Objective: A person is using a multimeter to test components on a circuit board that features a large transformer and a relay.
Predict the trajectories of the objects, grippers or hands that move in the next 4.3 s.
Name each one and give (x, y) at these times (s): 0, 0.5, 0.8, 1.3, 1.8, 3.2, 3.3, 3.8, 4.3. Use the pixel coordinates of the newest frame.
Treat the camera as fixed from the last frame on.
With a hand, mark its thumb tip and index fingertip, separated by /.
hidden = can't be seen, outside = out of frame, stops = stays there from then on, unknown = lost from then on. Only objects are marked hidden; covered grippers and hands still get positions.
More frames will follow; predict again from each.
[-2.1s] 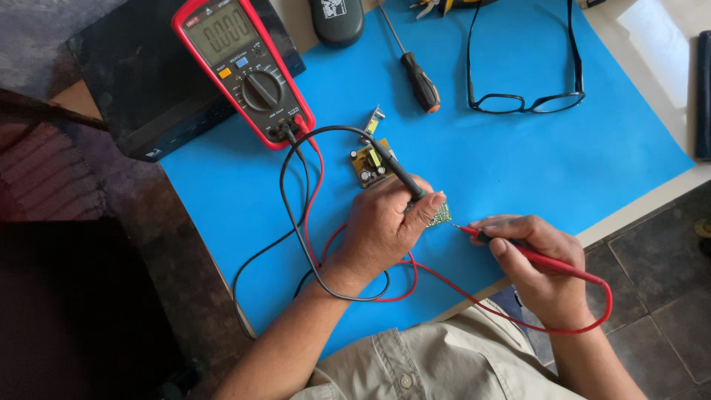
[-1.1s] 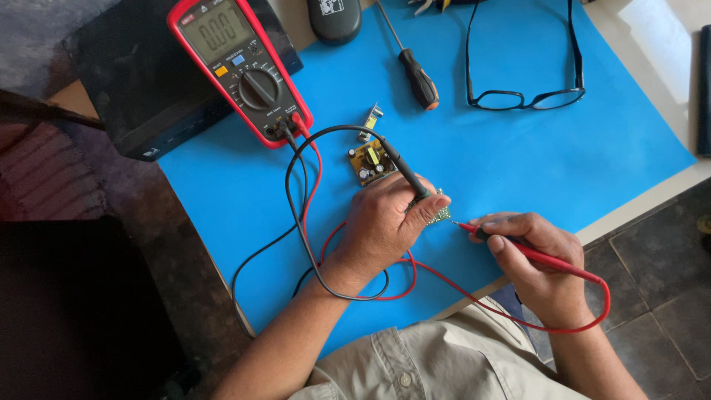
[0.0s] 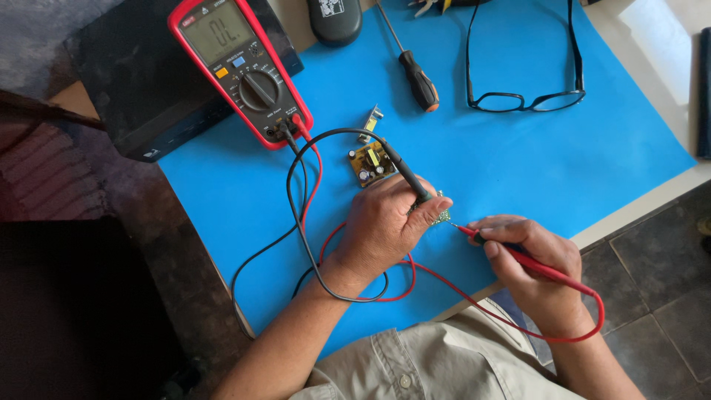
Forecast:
right hand: (488, 240)/(485, 240) (487, 241)/(481, 241) (486, 242)/(479, 235) (483, 244)/(477, 243) (487, 243)/(480, 241) (490, 242)/(485, 239) (488, 243)/(482, 239) (486, 246)/(469, 237) (484, 247)/(479, 239)

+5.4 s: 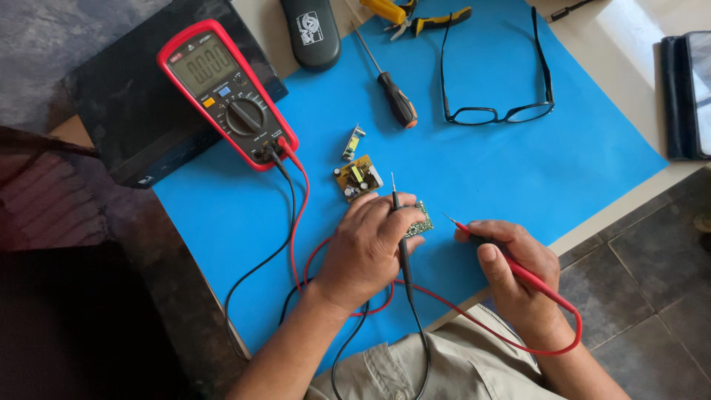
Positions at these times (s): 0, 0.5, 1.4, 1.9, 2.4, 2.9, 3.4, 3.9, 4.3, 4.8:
black multimeter probe: (402, 244) (391, 246) (409, 252) (407, 271) (391, 241) (396, 244) stops
red multimeter probe: (508, 262) (510, 261) (496, 269) stops
right hand: (484, 249)/(473, 231) (485, 246)/(474, 228) (457, 252)/(457, 238) stops

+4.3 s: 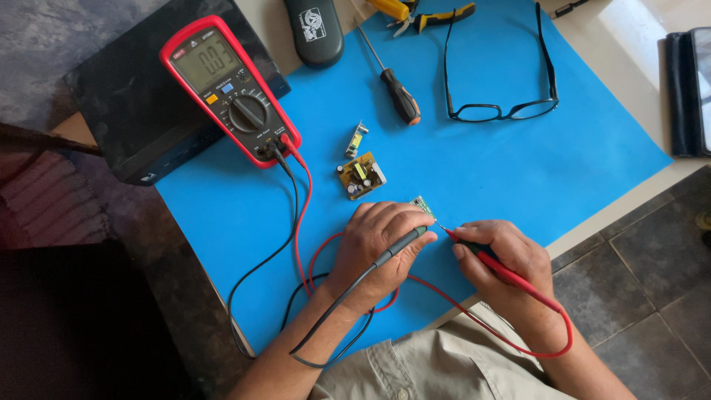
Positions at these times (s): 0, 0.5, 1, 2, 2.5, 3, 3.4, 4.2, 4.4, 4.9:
black multimeter probe: (402, 243) (402, 243) (404, 244) (412, 240) (414, 238) (414, 237) (415, 236) (415, 235) (416, 231) (415, 224)
red multimeter probe: (498, 267) (498, 266) (497, 266) (501, 259) (505, 263) (502, 259) (501, 257) (499, 255) stops

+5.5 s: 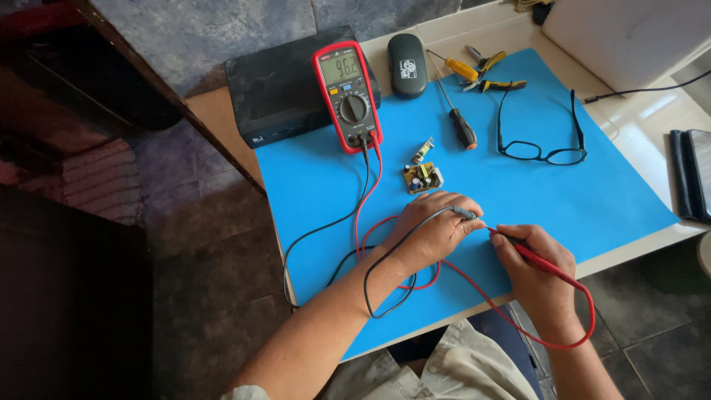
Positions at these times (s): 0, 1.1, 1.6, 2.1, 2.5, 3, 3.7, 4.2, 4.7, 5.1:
green circuit board: hidden hidden hidden hidden (467, 202) (468, 202) (469, 201) (470, 199) (459, 215) (461, 219)
black multimeter probe: (463, 212) (465, 218) (465, 219) (465, 227) (463, 232) (463, 231) (463, 230) (434, 207) (429, 247) (433, 251)
left hand: (485, 225)/(478, 216) (481, 216)/(480, 215) (482, 217)/(481, 216) (486, 229)/(478, 219) (485, 230)/(478, 219) (485, 229)/(477, 219) (486, 228)/(478, 217) (470, 200)/(466, 193) (457, 247)/(449, 209) (453, 245)/(455, 213)

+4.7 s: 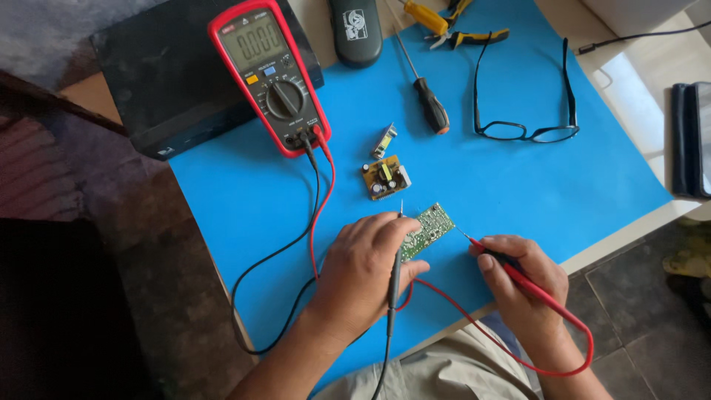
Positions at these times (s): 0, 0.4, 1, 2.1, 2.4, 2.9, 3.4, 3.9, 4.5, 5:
green circuit board: (428, 230) (431, 234) (436, 242) (432, 236) stops
black multimeter probe: (396, 273) (400, 277) (399, 274) (390, 263) (388, 262) (382, 262) (385, 261) stops
red multimeter probe: (517, 276) (517, 284) (503, 285) (499, 296) (506, 294) (509, 279) stops
left hand: (428, 268)/(416, 226) (423, 263)/(424, 230) (421, 261)/(430, 231) (412, 239)/(422, 215) (413, 236)/(419, 213) (405, 236)/(410, 209) (409, 237)/(412, 210) stops
right hand: (485, 256)/(487, 245) (483, 263)/(485, 251) (465, 264)/(468, 252) (458, 280)/(459, 266) (465, 278)/(468, 263) (476, 260)/(480, 251) (474, 261)/(477, 252) (470, 264)/(474, 253) stops

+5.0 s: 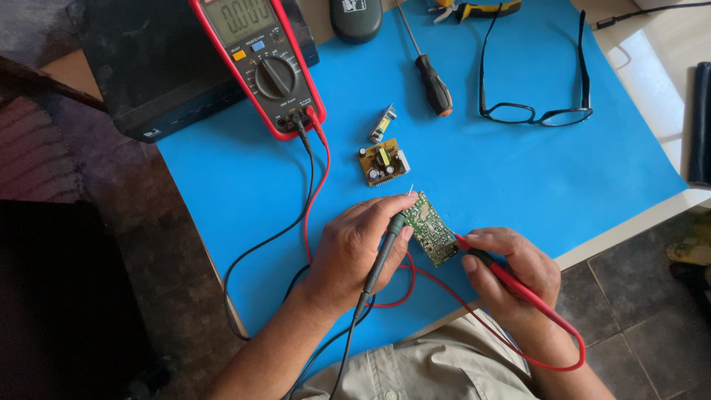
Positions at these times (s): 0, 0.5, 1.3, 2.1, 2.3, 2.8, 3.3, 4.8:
red multimeter probe: (505, 276) (505, 275) (504, 277) (502, 275) (505, 267) (491, 270) (497, 277) (503, 265)
left hand: (409, 228)/(414, 199) (418, 237)/(420, 215) (428, 248)/(420, 237) (425, 243)/(418, 231) (423, 241)/(416, 228) (405, 223)/(408, 209) (407, 226)/(411, 220) (413, 229)/(412, 220)
right hand: (467, 257)/(470, 243) (467, 256)/(469, 244) (464, 257)/(467, 244) (462, 251)/(466, 239) (470, 239)/(473, 235) (454, 247)/(456, 238) (461, 245)/(469, 234) (467, 232)/(476, 223)

